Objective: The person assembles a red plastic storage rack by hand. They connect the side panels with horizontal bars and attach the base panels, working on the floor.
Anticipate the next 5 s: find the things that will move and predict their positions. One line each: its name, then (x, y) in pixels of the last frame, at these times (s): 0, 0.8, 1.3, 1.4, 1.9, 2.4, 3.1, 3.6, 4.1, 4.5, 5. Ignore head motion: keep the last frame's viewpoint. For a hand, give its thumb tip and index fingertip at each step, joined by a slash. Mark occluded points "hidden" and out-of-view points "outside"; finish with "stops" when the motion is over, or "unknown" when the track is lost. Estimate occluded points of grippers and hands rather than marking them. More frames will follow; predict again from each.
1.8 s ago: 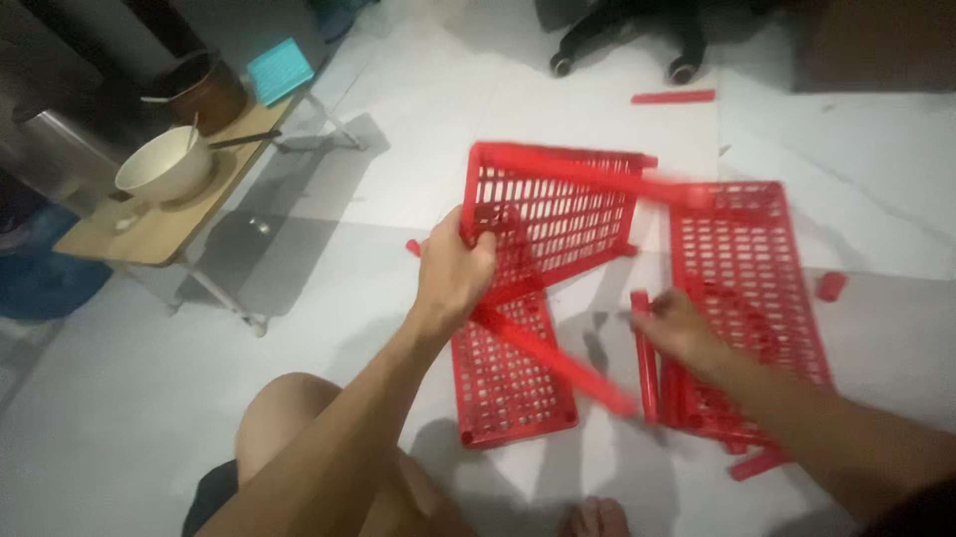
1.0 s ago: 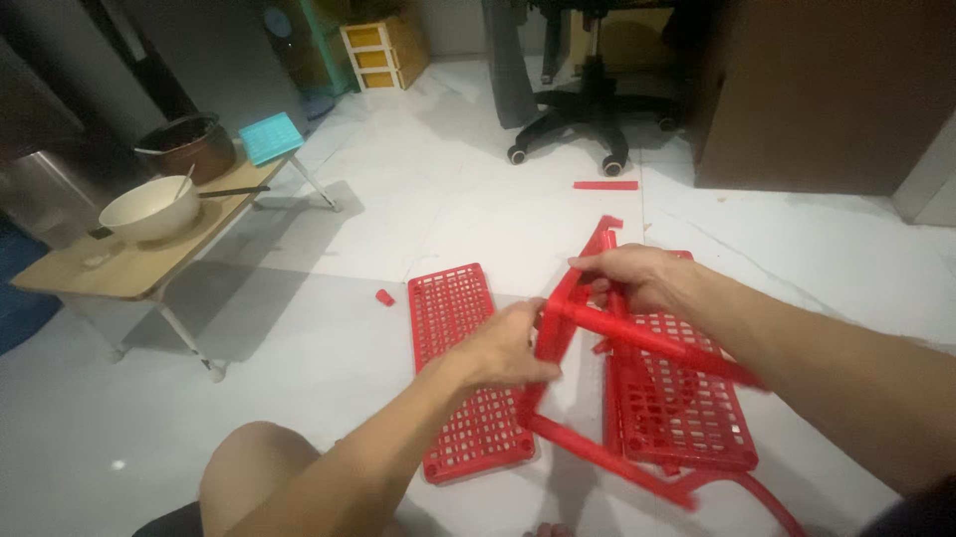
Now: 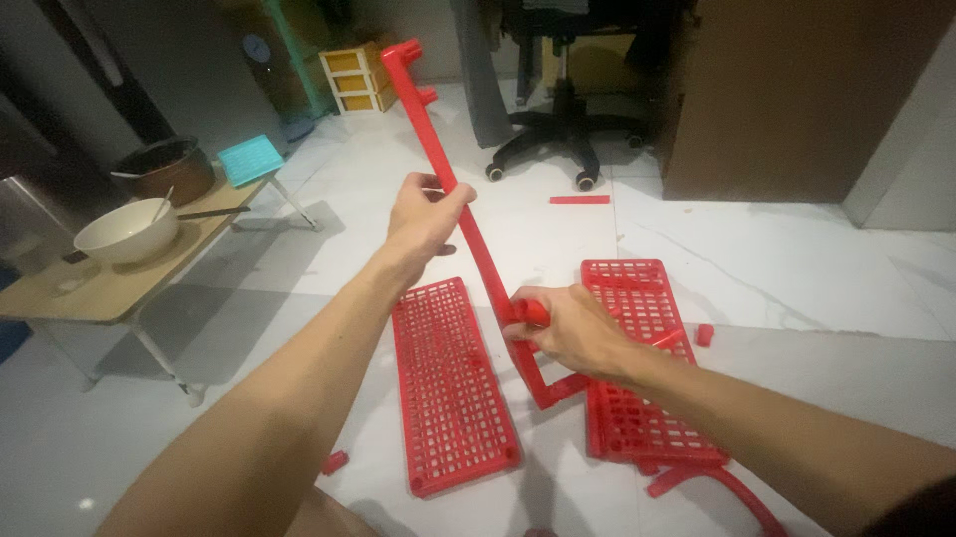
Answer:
red lattice shelf panel with attached legs: (468, 231) (495, 266) (493, 299) (494, 299) (494, 303) (499, 310) (501, 311) (502, 313) (502, 313) (497, 326) (497, 326)
red plastic tube: (575, 336) (612, 323) (590, 266) (589, 263) (587, 243) (569, 219) (560, 222) (558, 225) (569, 223) (564, 236) (566, 248)
left hand: (469, 190)/(442, 184) (516, 284)/(486, 259) (517, 326)/(492, 291) (513, 311)/(490, 295) (480, 269)/(428, 203) (482, 272)/(450, 203) (482, 279)/(449, 213) (487, 282)/(447, 216) (450, 221)/(443, 219) (463, 224)/(459, 244) (458, 238)/(461, 249)
right hand: (509, 335)/(509, 320) (555, 298)/(560, 298) (535, 240)/(534, 240) (533, 243)/(537, 247) (526, 254)/(518, 240) (514, 258)/(505, 229) (494, 262)/(490, 250) (493, 268)/(501, 252) (514, 262)/(536, 248) (501, 283)/(525, 261) (498, 290)/(531, 284)

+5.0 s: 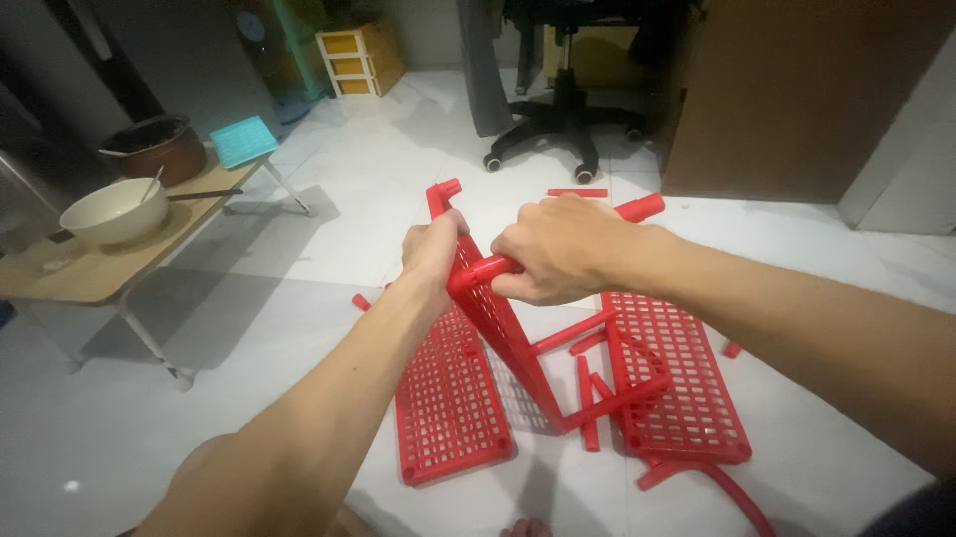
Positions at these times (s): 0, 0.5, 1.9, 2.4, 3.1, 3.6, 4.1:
red lattice shelf panel with attached legs: (496, 316) (496, 318) (476, 303) stops
red plastic tube: (571, 239) (570, 246) (558, 264) (567, 253) (561, 269) (561, 280) (563, 283)
left hand: (460, 226)/(462, 237) (465, 233)/(457, 235) (465, 225)/(452, 220) (462, 224)/(450, 217) (467, 224)/(452, 216) stops
right hand: (501, 278)/(534, 274) (503, 289)/(543, 287) (482, 274)/(563, 287) (498, 291)/(539, 283) (487, 284)/(513, 291) (490, 283)/(531, 316) (486, 286)/(532, 311)

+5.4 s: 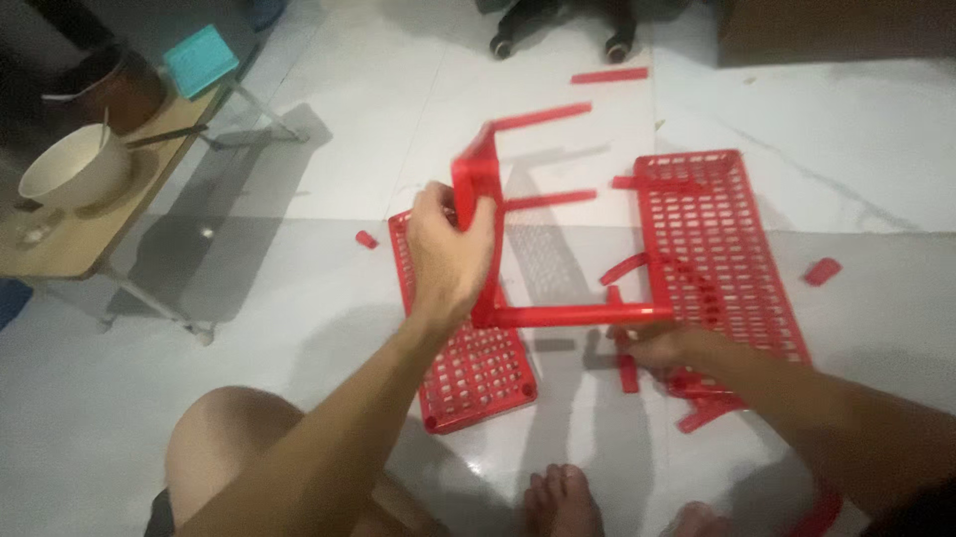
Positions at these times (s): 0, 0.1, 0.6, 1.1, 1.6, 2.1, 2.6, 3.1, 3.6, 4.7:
red lattice shelf panel with attached legs: (481, 224) (482, 223) (485, 228) (486, 253) (485, 271) (487, 295) (487, 308) (485, 312) (476, 308) (491, 311)
red plastic tube: (583, 315) (574, 328) (560, 345) (581, 359) (594, 373) (612, 385) (614, 402) (604, 427) (588, 420) (602, 431)
red plastic tube: (621, 340) (621, 340) (614, 326) (636, 275) (645, 247) (629, 221) (627, 219) (625, 232) (629, 240) (635, 247)
left hand: (489, 197)/(468, 207) (491, 211)/(473, 221) (484, 252)/(468, 257) (497, 261)/(479, 276) (493, 263)/(482, 277) (489, 250)/(460, 232) (490, 262)/(489, 265) (487, 281)/(485, 259) (472, 271)/(476, 264) (481, 274)/(487, 260)
right hand: (622, 346)/(617, 343) (618, 354)/(616, 356) (616, 359)/(606, 345) (602, 277)/(590, 255) (571, 262)/(571, 244) (532, 262)/(544, 235) (525, 264)/(546, 239) (512, 248)/(547, 280) (518, 272)/(546, 258) (538, 281)/(549, 252)

